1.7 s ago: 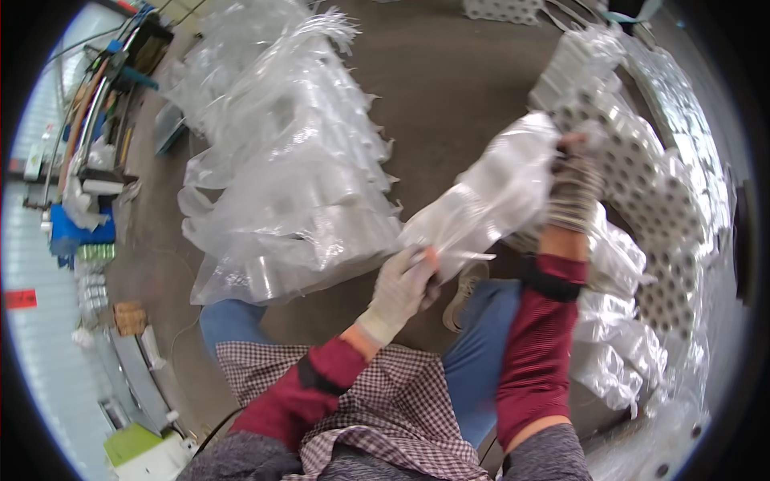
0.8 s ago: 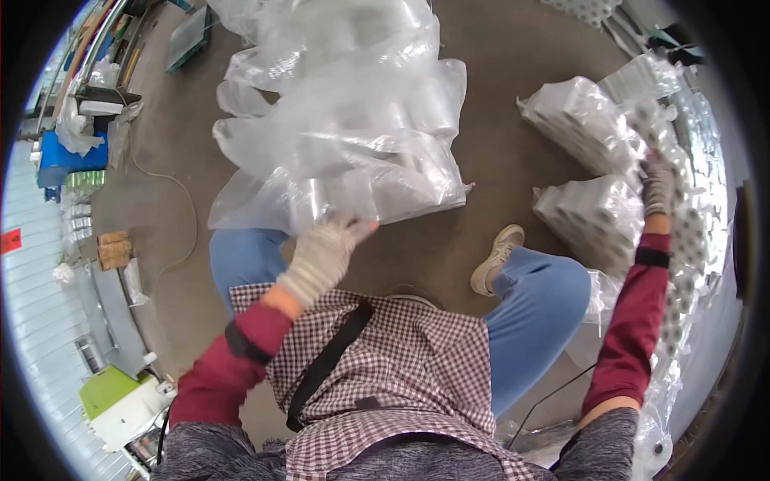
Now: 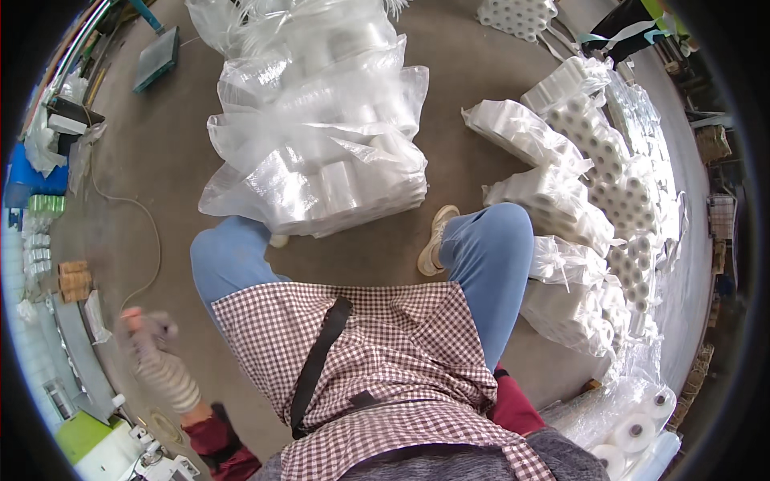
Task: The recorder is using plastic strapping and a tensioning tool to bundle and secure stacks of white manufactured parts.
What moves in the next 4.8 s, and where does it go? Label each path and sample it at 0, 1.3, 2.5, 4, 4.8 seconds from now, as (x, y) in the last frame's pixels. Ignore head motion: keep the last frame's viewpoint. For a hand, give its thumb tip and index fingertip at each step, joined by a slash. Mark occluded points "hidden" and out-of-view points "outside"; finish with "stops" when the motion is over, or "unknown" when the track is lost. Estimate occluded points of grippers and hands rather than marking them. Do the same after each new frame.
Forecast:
white plastic tying strap: hidden hidden outside (387, 163) (358, 201)
left hand: (154, 321)/(165, 316) (227, 338)/(236, 336) (287, 35)/(285, 26) (379, 203)/(374, 190) (349, 211)/(355, 202)
right hand: (476, 339)/(468, 342) (516, 243)/(516, 247) outside (393, 163)/(388, 183) (371, 205)/(372, 196)

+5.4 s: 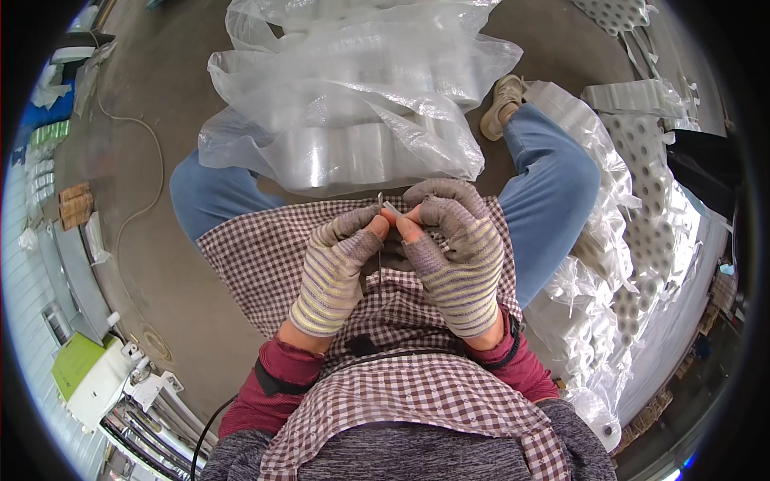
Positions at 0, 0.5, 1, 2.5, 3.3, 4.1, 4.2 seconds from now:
clear plastic bag of film rolls: (346, 154) (346, 154) (346, 154) (365, 150) (378, 176) (374, 172) (373, 171)
white plastic tying strap: (392, 210) (396, 210) (391, 209) hidden hidden (517, 232) (522, 230)
long metal sewing needle: (380, 214) (385, 209) (395, 211) hidden hidden hidden hidden
left hand: (378, 224)/(394, 213) (386, 225)/(397, 218) (397, 237)/(407, 225) (273, 143)/(262, 128) (248, 182)/(241, 174) (237, 179)/(236, 185) (238, 179)/(236, 185)
right hand: (404, 226)/(412, 220) (407, 222)/(414, 215) (406, 217)/(406, 212) (465, 149)/(481, 130) (529, 190)/(524, 186) (546, 163)/(550, 129) (534, 168)/(543, 129)

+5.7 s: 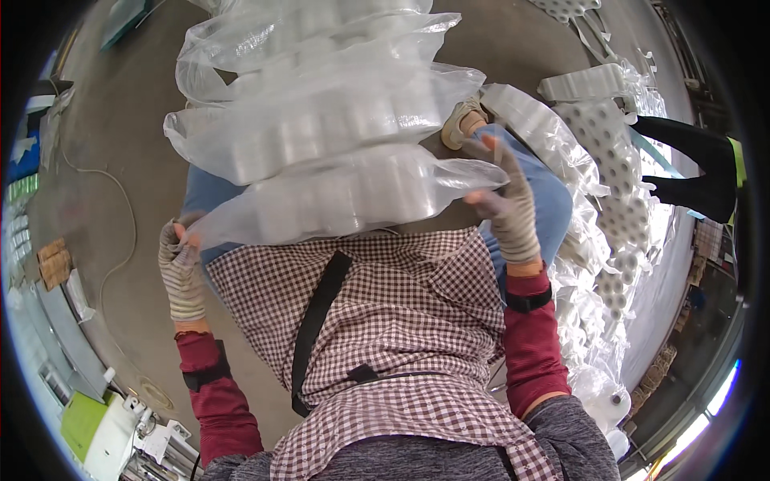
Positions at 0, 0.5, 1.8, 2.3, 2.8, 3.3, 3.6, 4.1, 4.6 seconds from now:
clear plastic bag of film rolls: (343, 198) (351, 196) (330, 202) stops
white plastic tying strap: hidden (486, 214) (482, 239) (438, 222) (445, 274) (521, 320) hidden hidden hidden
long metal sewing needle: hidden (493, 139) (457, 160) (441, 177) (425, 196) (409, 213) (411, 210) (416, 210) (424, 219)
left hand: (190, 236)/(182, 219) (298, 197)/(294, 166) (415, 198)/(431, 173) (428, 194)/(421, 185) (434, 200)/(436, 177) (419, 179)/(416, 170) (410, 190)/(405, 183) (419, 194)/(413, 183) (424, 198)/(414, 192)
right hand: (484, 175)/(489, 153) (470, 164)/(470, 157) (453, 178)/(449, 194) (464, 203)/(450, 188) (438, 176)/(420, 199) (414, 237)/(405, 234) (415, 231)/(410, 228) (420, 217)/(418, 218) (430, 234)/(435, 235)

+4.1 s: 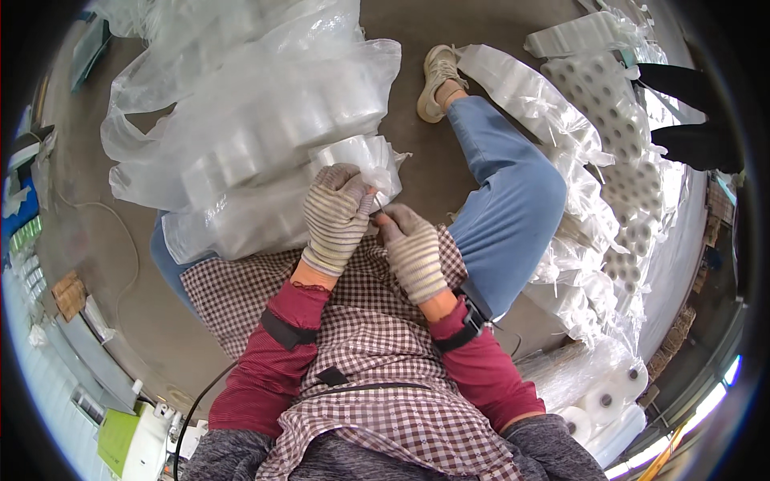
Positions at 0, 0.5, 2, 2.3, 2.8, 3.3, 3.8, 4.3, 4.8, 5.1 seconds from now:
white plastic tying strap: hidden hidden (399, 250) (405, 230) (476, 158) (475, 152) (407, 162) (411, 140) (386, 201) (423, 158)
long metal sewing needle: (377, 207) (394, 211) (342, 140) (346, 69) (386, 96) (417, 119) (441, 139) (454, 116) (385, 112) (406, 126)
left hand: (373, 191)/(365, 180) (379, 195)/(368, 189) (384, 210)/(382, 202) (378, 203)/(368, 186) (368, 183)/(370, 168) (367, 181)/(370, 168) (368, 185)/(373, 174) (378, 183)/(382, 171) (381, 198)/(388, 188) (372, 197)/(383, 187)
right hand: (380, 215)/(381, 214) (400, 228)/(409, 227) (342, 179)/(344, 163) (338, 115)/(329, 133) (588, 144)/(587, 138) (617, 163)/(621, 149) (419, 178)/(412, 177) (429, 158)/(435, 125) (378, 143)/(377, 142) (386, 186)/(388, 173)

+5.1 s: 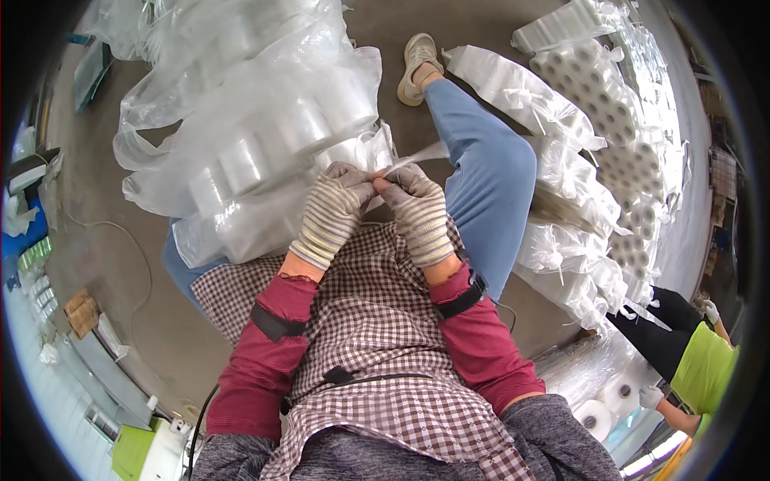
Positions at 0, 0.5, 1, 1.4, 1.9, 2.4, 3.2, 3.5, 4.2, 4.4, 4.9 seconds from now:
clear plastic bag of film rolls: (277, 214) (278, 215) (277, 214) (277, 216) (275, 216) (265, 216) (273, 218) (283, 218) (285, 209) (289, 209) (294, 203)
white plastic tying strap: (415, 158) (418, 165) (378, 147) (375, 163) (379, 166) (366, 146) (350, 191) (375, 160) (396, 133) (397, 190) (383, 123)
long metal sewing needle: (398, 129) (430, 148) (404, 117) (386, 135) (396, 125) (409, 118) (361, 168) (380, 160) (422, 142) (402, 100) (369, 175)
left hand: (370, 198)/(379, 188) (367, 186)/(370, 171) (356, 155)/(344, 146) (365, 165)/(363, 154) (370, 176)/(367, 165) (336, 152)/(349, 165) (340, 139)/(336, 140) (380, 165)/(373, 151) (365, 165)/(367, 167) (373, 184)/(372, 178) (366, 174)/(364, 172)
right hand: (382, 186)/(383, 174) (403, 167)/(400, 169) (390, 152)/(390, 147) (381, 156)/(382, 167) (387, 160)/(382, 166) (411, 131)/(399, 153) (355, 192)/(370, 188) (370, 178)/(363, 184) (406, 158)/(404, 170) (395, 136)/(403, 148) (373, 202)/(376, 197)

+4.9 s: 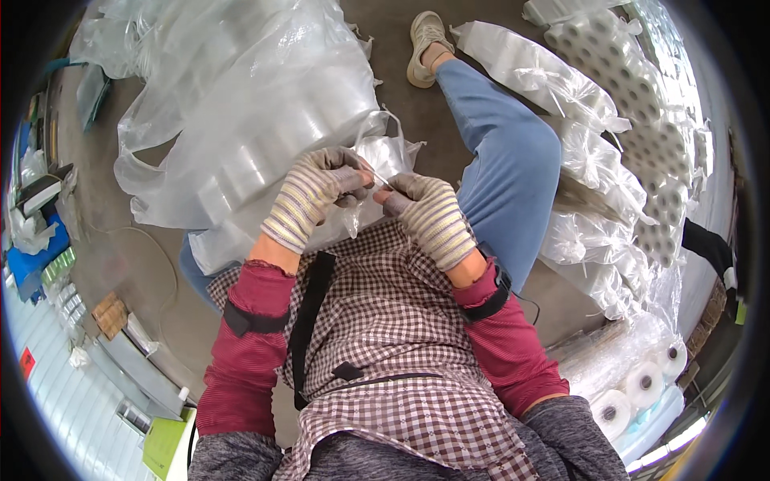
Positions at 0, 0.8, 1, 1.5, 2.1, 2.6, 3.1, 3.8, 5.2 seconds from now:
clear plastic bag of film rolls: (295, 210) (299, 209) (298, 214) (296, 217) (301, 211) (299, 213) (296, 213) (313, 207) (312, 217)
white plastic tying strap: (381, 117) (360, 172) (370, 172) (258, 281) (284, 197) (303, 276) (282, 256) (286, 256) (322, 269)
long metal sewing needle: (373, 172) (386, 139) (389, 136) (304, 233) (231, 335) (327, 239) (314, 267) (315, 260) (293, 192)
left hand: (366, 174)/(365, 171) (343, 176)/(341, 163) (340, 181)/(338, 181) (269, 247)/(270, 222) (303, 248)/(294, 218) (283, 223)/(280, 204) (284, 219)/(278, 209) (273, 195)/(273, 201) (282, 219)/(280, 219)
right hand: (379, 200)/(383, 194) (387, 173)/(391, 165) (408, 171)/(410, 166) (223, 395)/(226, 397) (250, 351)/(259, 355) (325, 253)/(324, 268) (320, 289)/(319, 307) (315, 252)/(317, 250) (288, 197)/(310, 182)

